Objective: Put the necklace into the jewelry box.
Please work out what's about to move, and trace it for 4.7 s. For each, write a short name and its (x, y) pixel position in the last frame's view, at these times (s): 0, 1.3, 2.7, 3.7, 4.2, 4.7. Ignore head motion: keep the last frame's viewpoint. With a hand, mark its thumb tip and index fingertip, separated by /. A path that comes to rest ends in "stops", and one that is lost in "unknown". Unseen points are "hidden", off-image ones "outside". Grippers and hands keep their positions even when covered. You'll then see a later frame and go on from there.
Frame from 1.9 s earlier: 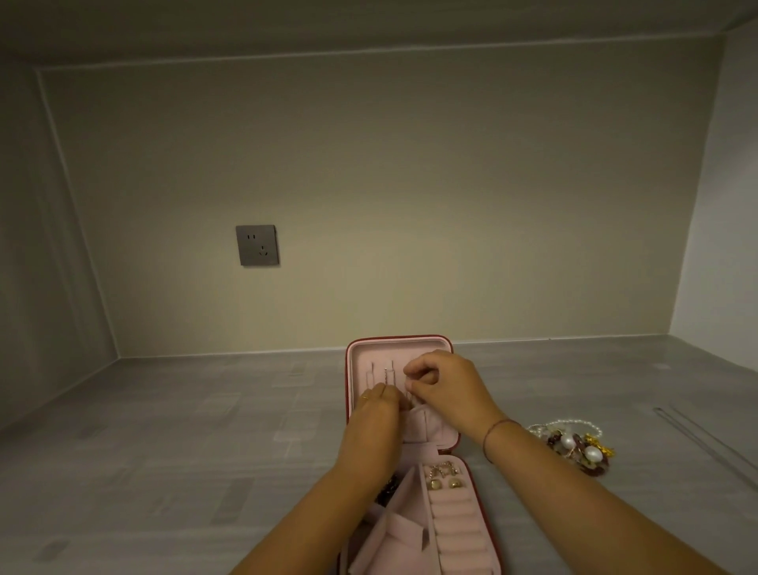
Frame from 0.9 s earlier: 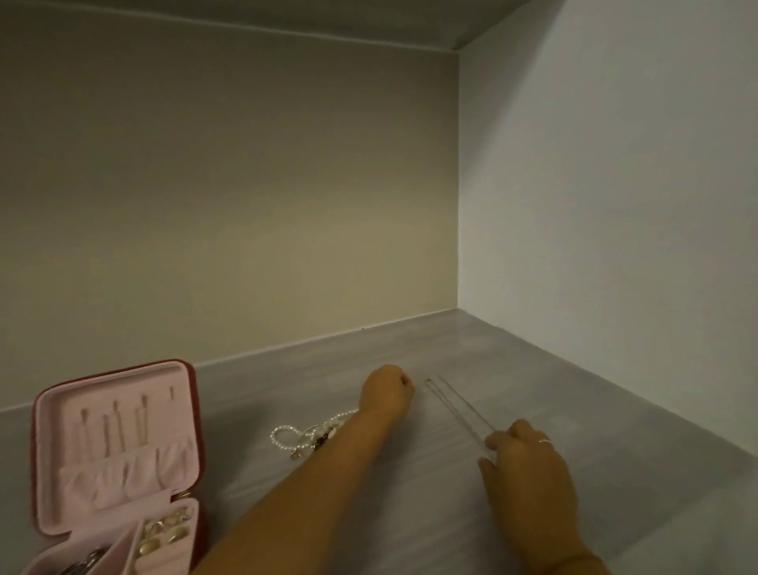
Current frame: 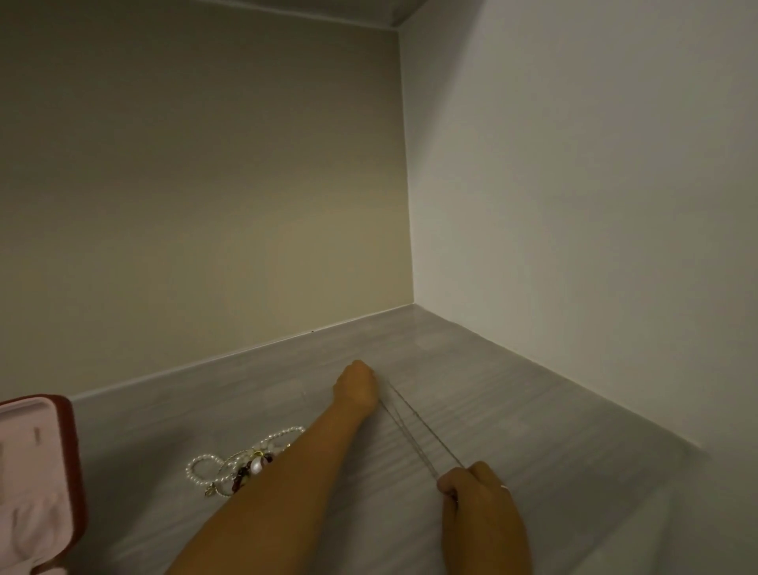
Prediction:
thin silver chain necklace: (410, 436) (141, 491) (48, 514) (33, 457) (22, 493) outside
left hand: (365, 372)/(366, 379) (116, 352)/(131, 339) (5, 427)/(8, 380) (0, 420)/outside outside/(8, 474) (42, 538)/(34, 574)
right hand: (435, 560)/(430, 515) outside (23, 433)/(20, 430) (52, 481)/(37, 495) (14, 557)/(11, 573) outside

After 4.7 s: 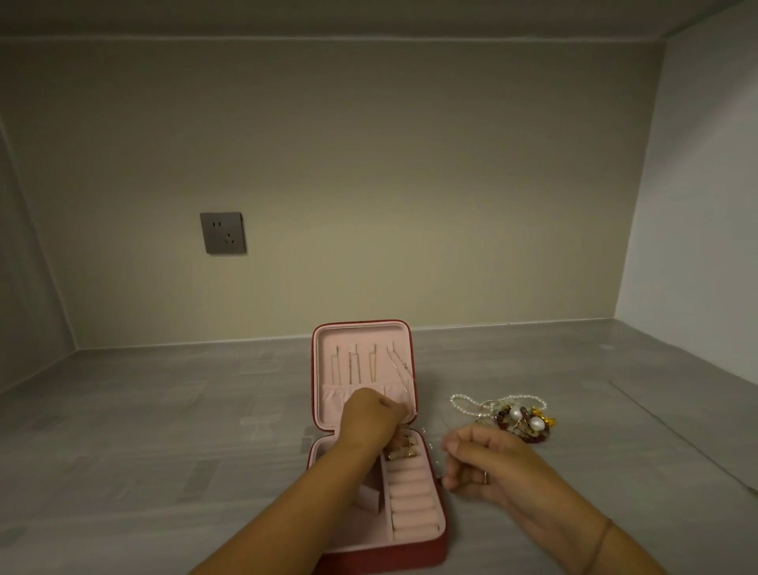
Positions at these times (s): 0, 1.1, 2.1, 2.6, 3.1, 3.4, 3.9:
thin silver chain necklace: (411, 397) (403, 367) (391, 361) stops
left hand: (401, 409)/(402, 427) (422, 384)/(433, 391) (372, 383)/(380, 377) (392, 370)/(386, 365) (591, 381)/(576, 388) (626, 386)/(606, 389) (632, 389)/(621, 389)
right hand: (443, 445)/(438, 451) (405, 413)/(397, 405) (394, 342)/(389, 336) (413, 369)/(413, 362) (659, 429)/(679, 426) (731, 467)/(753, 464) (753, 475)/outside

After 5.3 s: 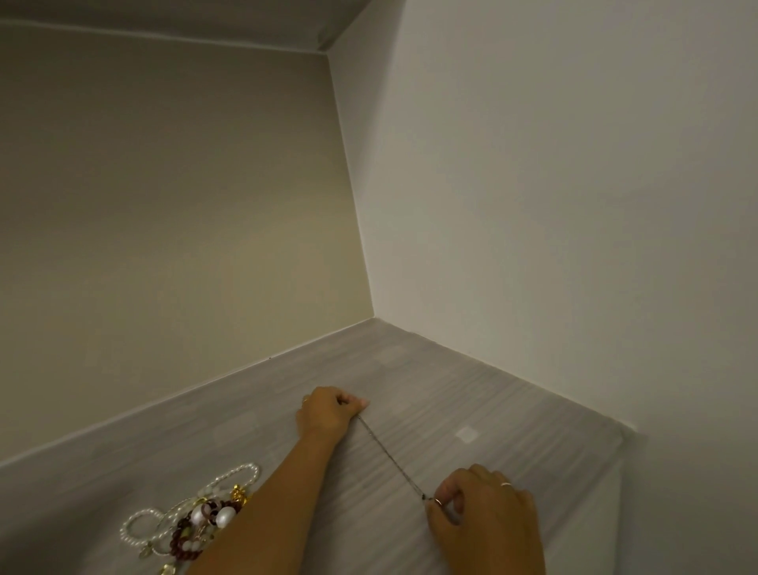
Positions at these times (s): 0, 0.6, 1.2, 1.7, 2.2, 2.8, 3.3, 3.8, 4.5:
silver pendant necklace: (394, 460) (322, 468) outside outside outside outside outside outside outside
left hand: (369, 394)/(360, 407) (294, 384)/(297, 382) (29, 427)/(39, 410) outside outside outside outside outside outside
right hand: (413, 487)/(436, 500) (399, 522)/(411, 518) outside outside outside outside outside outside outside

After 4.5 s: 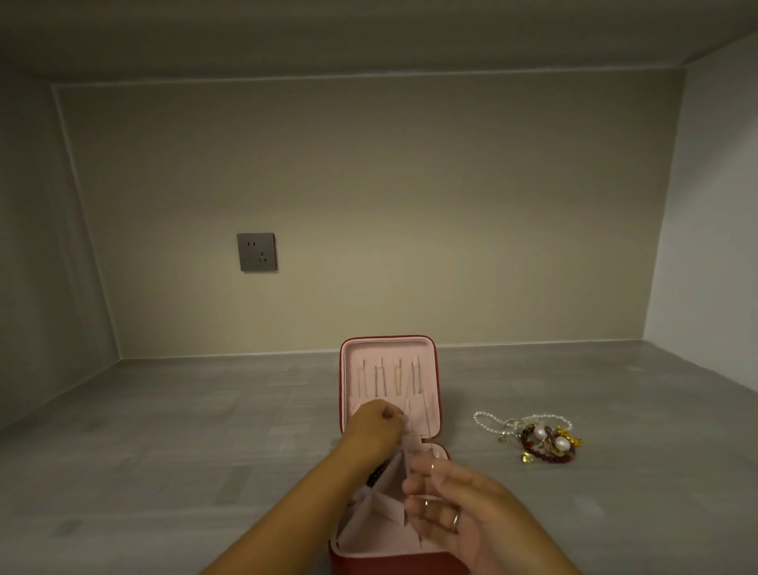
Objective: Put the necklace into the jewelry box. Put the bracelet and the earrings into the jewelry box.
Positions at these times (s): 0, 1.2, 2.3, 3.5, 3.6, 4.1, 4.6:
silver pendant necklace: (422, 439) (426, 398) (416, 390) (416, 376) stops
white pearl necklace: (519, 423) (519, 423) (519, 423) (517, 384) (524, 377) (542, 397) (396, 409)
left hand: (399, 418)/(408, 425) (398, 379)/(408, 376) (389, 410)/(398, 400) (464, 388)/(472, 368) (494, 378)/(492, 357) (507, 351)/(511, 356) (362, 368)/(361, 362)
right hand: (424, 478)/(406, 471) (433, 399)/(424, 399) (416, 377)/(406, 371) (514, 350)/(508, 359) (522, 340)/(514, 348) (538, 331)/(520, 340) (378, 354)/(371, 360)

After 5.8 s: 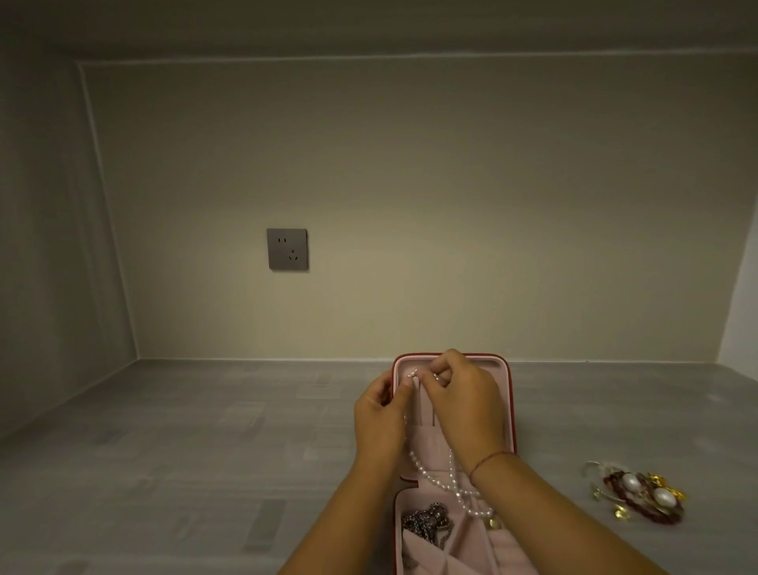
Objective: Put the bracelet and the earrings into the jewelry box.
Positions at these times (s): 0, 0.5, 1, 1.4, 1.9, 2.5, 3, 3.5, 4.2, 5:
white pearl necklace: (436, 462) (422, 454) (436, 422) (448, 392) (442, 397) (431, 412) (423, 394) (416, 394) (421, 402) (421, 402)
dark red bead bracelet: (643, 499) (643, 499) (643, 499) (643, 499) (643, 499) (643, 499) (643, 499) (643, 499) (643, 499) (640, 477)
left hand: (412, 377)/(416, 372) (412, 400)/(415, 381) (403, 414)/(415, 409) (426, 458)/(436, 431) (437, 449)/(440, 444) (445, 444)/(440, 442) (443, 441)/(441, 438) (440, 439)/(436, 428) (432, 441)/(415, 423) (404, 422)/(414, 432)
right hand: (423, 367)/(430, 371) (408, 432)/(423, 435) (457, 445)/(458, 446) (476, 379)/(481, 380) (475, 401)/(461, 392) (452, 436)/(444, 425) (451, 420)/(446, 412) (450, 436)/(436, 426) (519, 459)/(508, 451) (640, 470)/(641, 477)

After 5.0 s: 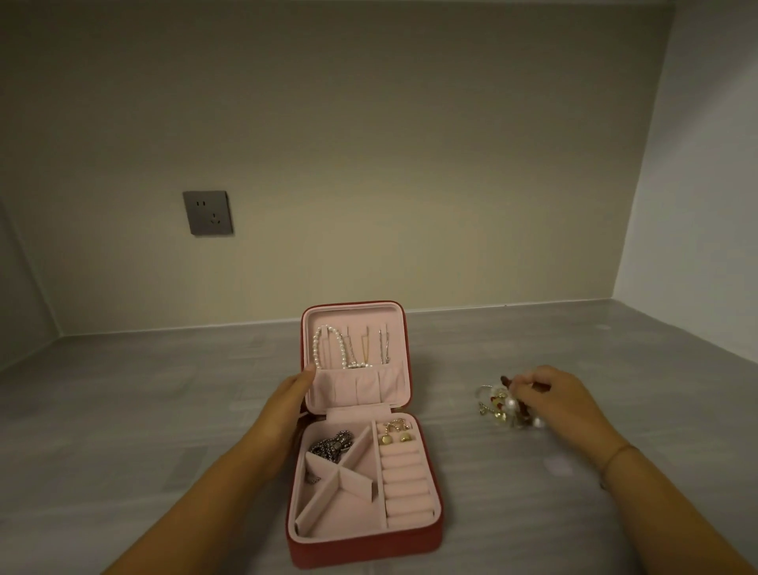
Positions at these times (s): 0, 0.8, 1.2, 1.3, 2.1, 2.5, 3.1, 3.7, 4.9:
dark red bead bracelet: (514, 391) (427, 416) (428, 415) (428, 414) (348, 511) stops
thin silver bangle: (490, 398) (490, 398) (490, 398) (490, 398) (490, 398) hidden hidden (485, 398) (374, 465)
large pearl earring: (512, 405) (447, 446) (420, 440) (420, 440) (420, 440) (420, 440) (420, 440) (420, 440) hidden
large pearl earring: (538, 421) (538, 421) (538, 421) (538, 421) (538, 421) (446, 421) (450, 425) (450, 425) hidden
left hand: (314, 366)/(328, 375) (324, 394)/(323, 389) stops
right hand: (511, 385)/(509, 390) (435, 390)/(428, 390) (437, 390)/(429, 390) (434, 388)/(425, 389) (341, 478)/(335, 474) (436, 430)/(428, 413) (449, 421)/(440, 394) (482, 404)/(485, 413) (390, 435)/(387, 441)

